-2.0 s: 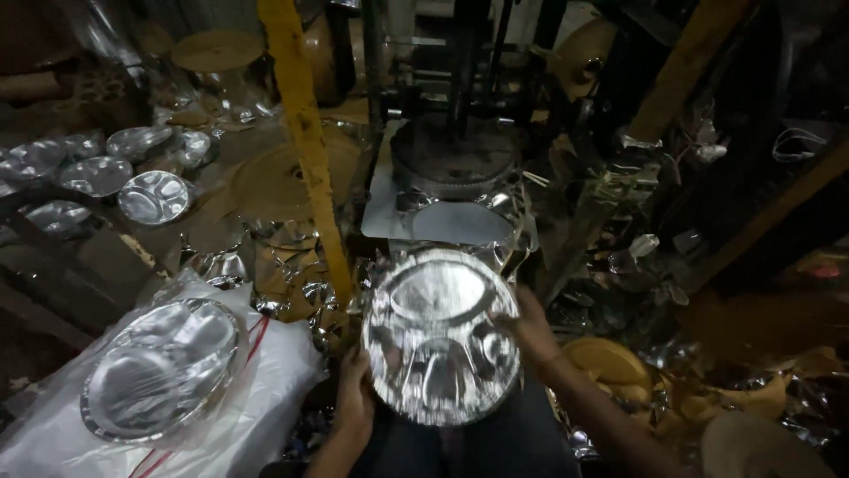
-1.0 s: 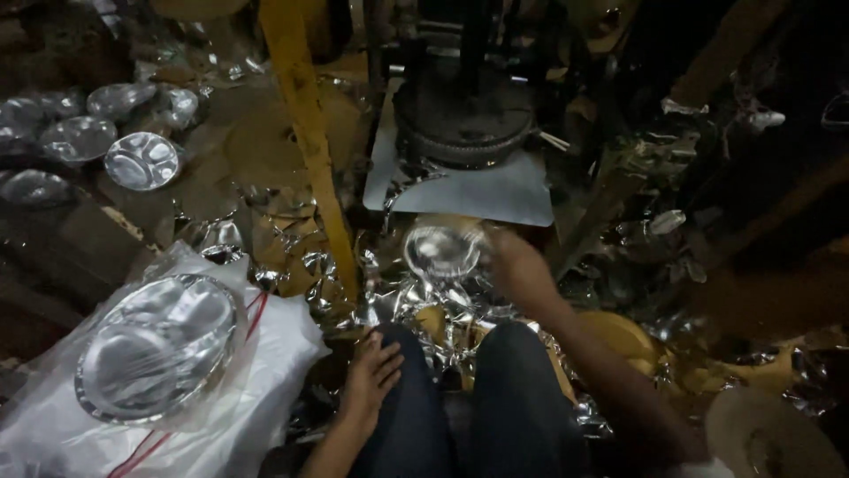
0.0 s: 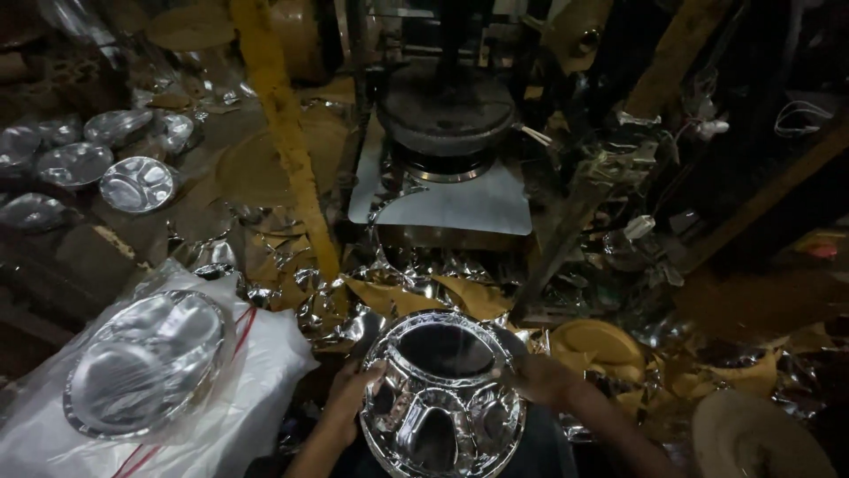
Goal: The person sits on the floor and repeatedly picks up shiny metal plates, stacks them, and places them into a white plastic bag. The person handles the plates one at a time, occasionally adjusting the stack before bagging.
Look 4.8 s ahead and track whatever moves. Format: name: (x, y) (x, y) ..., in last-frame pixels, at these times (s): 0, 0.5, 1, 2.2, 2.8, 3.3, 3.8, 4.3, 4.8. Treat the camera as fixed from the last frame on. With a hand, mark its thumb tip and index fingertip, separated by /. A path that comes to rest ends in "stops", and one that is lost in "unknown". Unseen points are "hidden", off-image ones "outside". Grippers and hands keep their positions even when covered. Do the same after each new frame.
silver foil plate: hidden (441, 152) (445, 195) hidden hidden hidden hidden hidden hidden
left hand: (380, 366)/(384, 360) (381, 368)/(389, 365) (378, 360)/(373, 341) (378, 366)/(387, 361) (380, 366)/(391, 368) stops
right hand: (495, 368)/(511, 383) (465, 300)/(484, 288) (463, 264)/(451, 240) (484, 396)/(500, 339) (483, 392)/(504, 343) (484, 387)/(508, 336) (487, 386)/(508, 352) (485, 389)/(504, 359) (484, 380)/(508, 330)

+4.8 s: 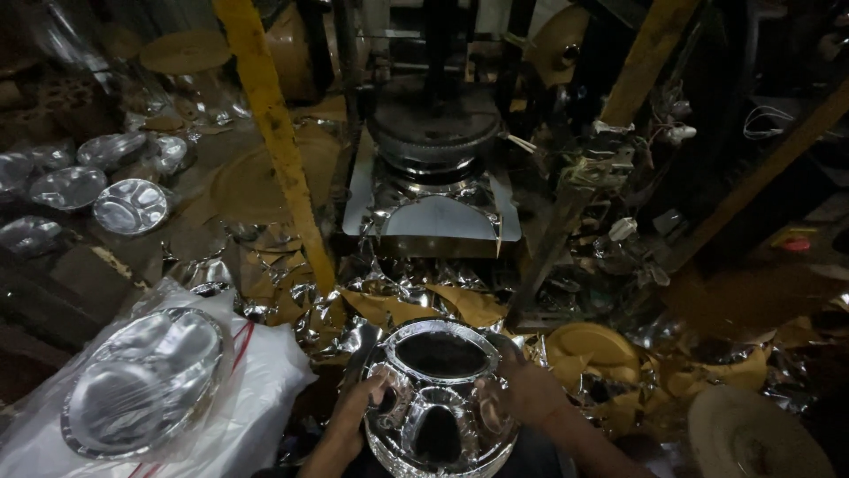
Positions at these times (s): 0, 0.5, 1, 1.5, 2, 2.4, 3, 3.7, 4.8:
stack of silver foil plates: (439, 401) (441, 395) (442, 384) (446, 399) (439, 360) (535, 363) (524, 364) (499, 363) (456, 386)
silver foil plate: hidden (431, 168) (425, 214) (445, 387) hidden hidden hidden hidden hidden
left hand: (380, 375)/(388, 375) (380, 373)/(382, 363) (376, 373)/(374, 356) (368, 374)/(384, 369) (384, 380)/(360, 318) (518, 443)/(480, 335) (495, 432)/(488, 399) (497, 431)/(486, 413) (407, 426)/(389, 349)
right hand: (478, 383)/(500, 334) (447, 298)/(464, 261) (432, 272)/(432, 261) (464, 461)/(451, 429) (517, 313)/(485, 324) (532, 302)/(491, 315) (550, 352)/(519, 362) (511, 329)/(482, 339) (514, 336)/(503, 344)

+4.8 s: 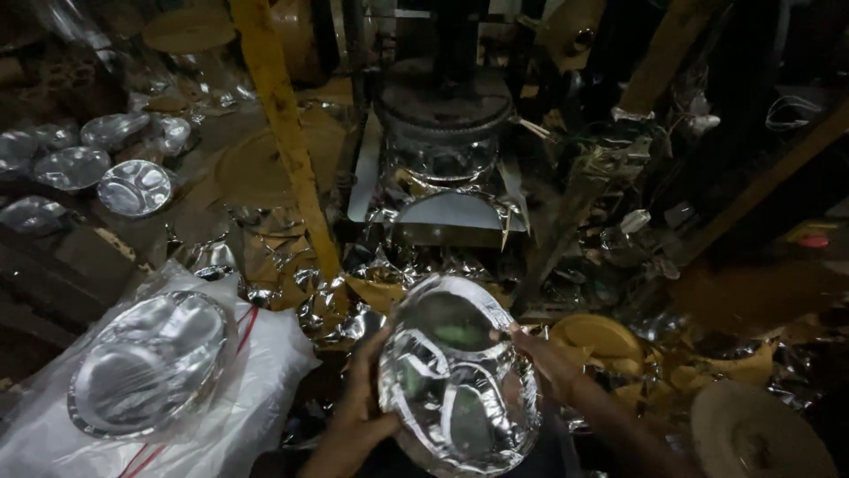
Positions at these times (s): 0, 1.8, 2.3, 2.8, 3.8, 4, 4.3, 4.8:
stack of silver foil plates: (459, 376) (441, 389) (450, 392) (452, 397) (454, 402) (453, 404) (437, 392) (437, 392)
translucent plastic bag: hidden hidden (194, 382) (198, 383) (211, 379) (222, 372) (244, 360) (419, 350)
silver foil plate: (444, 157) (441, 384) hidden hidden hidden hidden hidden hidden
right hand: (520, 326)/(508, 333) (479, 353)/(490, 325) (494, 366)/(502, 319) (494, 360)/(504, 321) (492, 367)/(506, 323) (489, 364)/(523, 315) (429, 364)/(437, 336) (475, 322)/(476, 318)

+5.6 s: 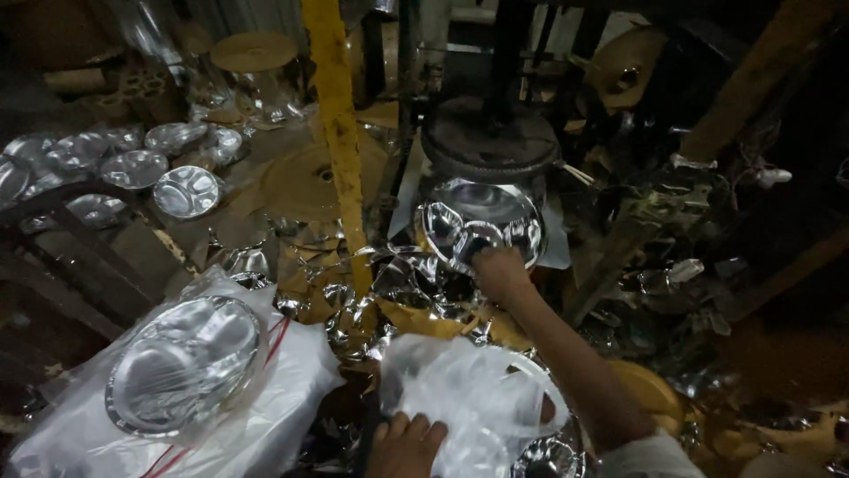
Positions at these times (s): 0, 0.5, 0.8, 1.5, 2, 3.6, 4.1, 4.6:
stack of silver foil plates: (501, 428) (501, 428) (501, 428) (501, 428) (501, 428) (524, 445) (492, 436) (472, 431)
translucent plastic bag: (458, 396) (463, 414) (476, 399) (426, 309) (448, 300) (503, 417) (483, 423) (468, 427)
silver foil plate: (482, 226) (296, 302) (218, 351) stops
silver foil plate: hidden hidden hidden hidden hidden hidden (480, 187) (470, 252)
left hand: (434, 468)/(442, 428) outside/(444, 436) outside/(438, 477) (353, 320)/(347, 297) (358, 310)/(363, 303) (417, 366)/(426, 371) unknown
right hand: (483, 278)/(480, 266) (321, 376)/(305, 351) (270, 412)/(254, 383) (502, 290)/(499, 273) (529, 280)/(516, 277) (601, 393)/(609, 357) (502, 257)/(499, 233) (441, 291)/(436, 280)

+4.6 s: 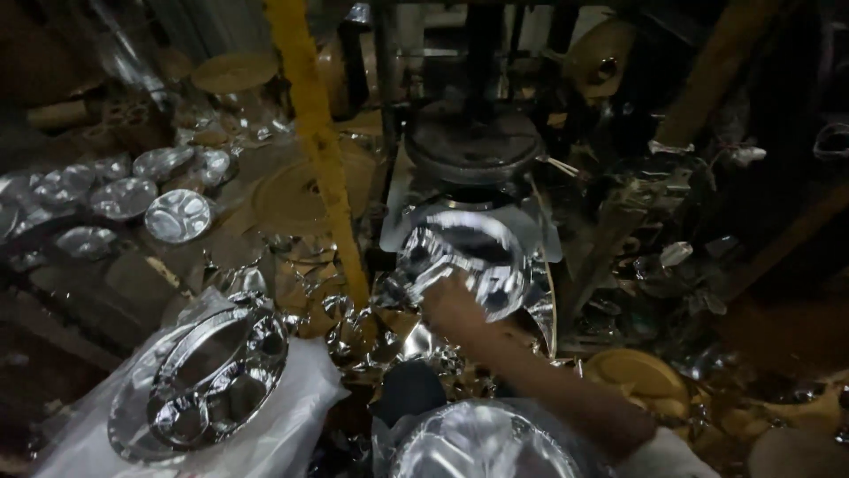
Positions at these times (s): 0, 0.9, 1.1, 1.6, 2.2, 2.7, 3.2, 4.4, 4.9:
stack of silver foil plates: (480, 451) (466, 471) (503, 470) (548, 462) (450, 433) (495, 441) (458, 428) hidden hidden
translucent plastic bag: (478, 443) (463, 461) (506, 453) (546, 445) (452, 422) (489, 417) (458, 416) hidden hidden
silver foil plate: (464, 266) (204, 381) stops
silver foil plate: hidden hidden hidden hidden hidden hidden hidden (475, 203) (271, 314)
left hand: (428, 414)/(431, 419) (484, 465)/(487, 461) (515, 477)/(521, 472) outside (330, 382)/(340, 382) (518, 321)/(531, 345) (493, 394)/(500, 375) unknown
right hand: (438, 307)/(433, 296) (489, 438)/(482, 394) (614, 465)/(609, 418) (582, 406)/(526, 378) (558, 441)/(544, 420) (514, 395)/(505, 369) (535, 376)/(535, 359) (472, 266)/(467, 235) (295, 388)/(271, 373)

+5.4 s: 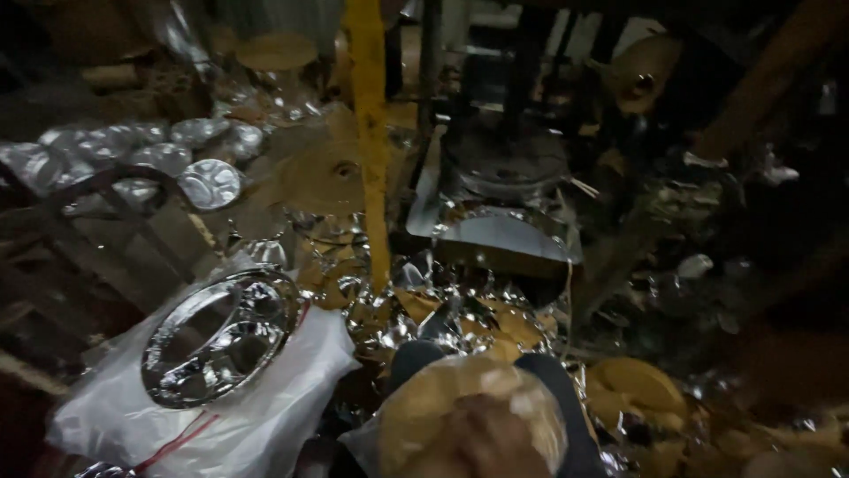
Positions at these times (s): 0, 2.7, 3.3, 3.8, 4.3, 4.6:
stack of silver foil plates: (471, 425) hidden (458, 445) (424, 432) (202, 103) (187, 140)
translucent plastic bag: (464, 420) hidden (458, 433) (424, 424) (207, 104) (187, 140)
silver foil plate: hidden hidden (506, 191) (499, 269) (522, 348) (455, 362)

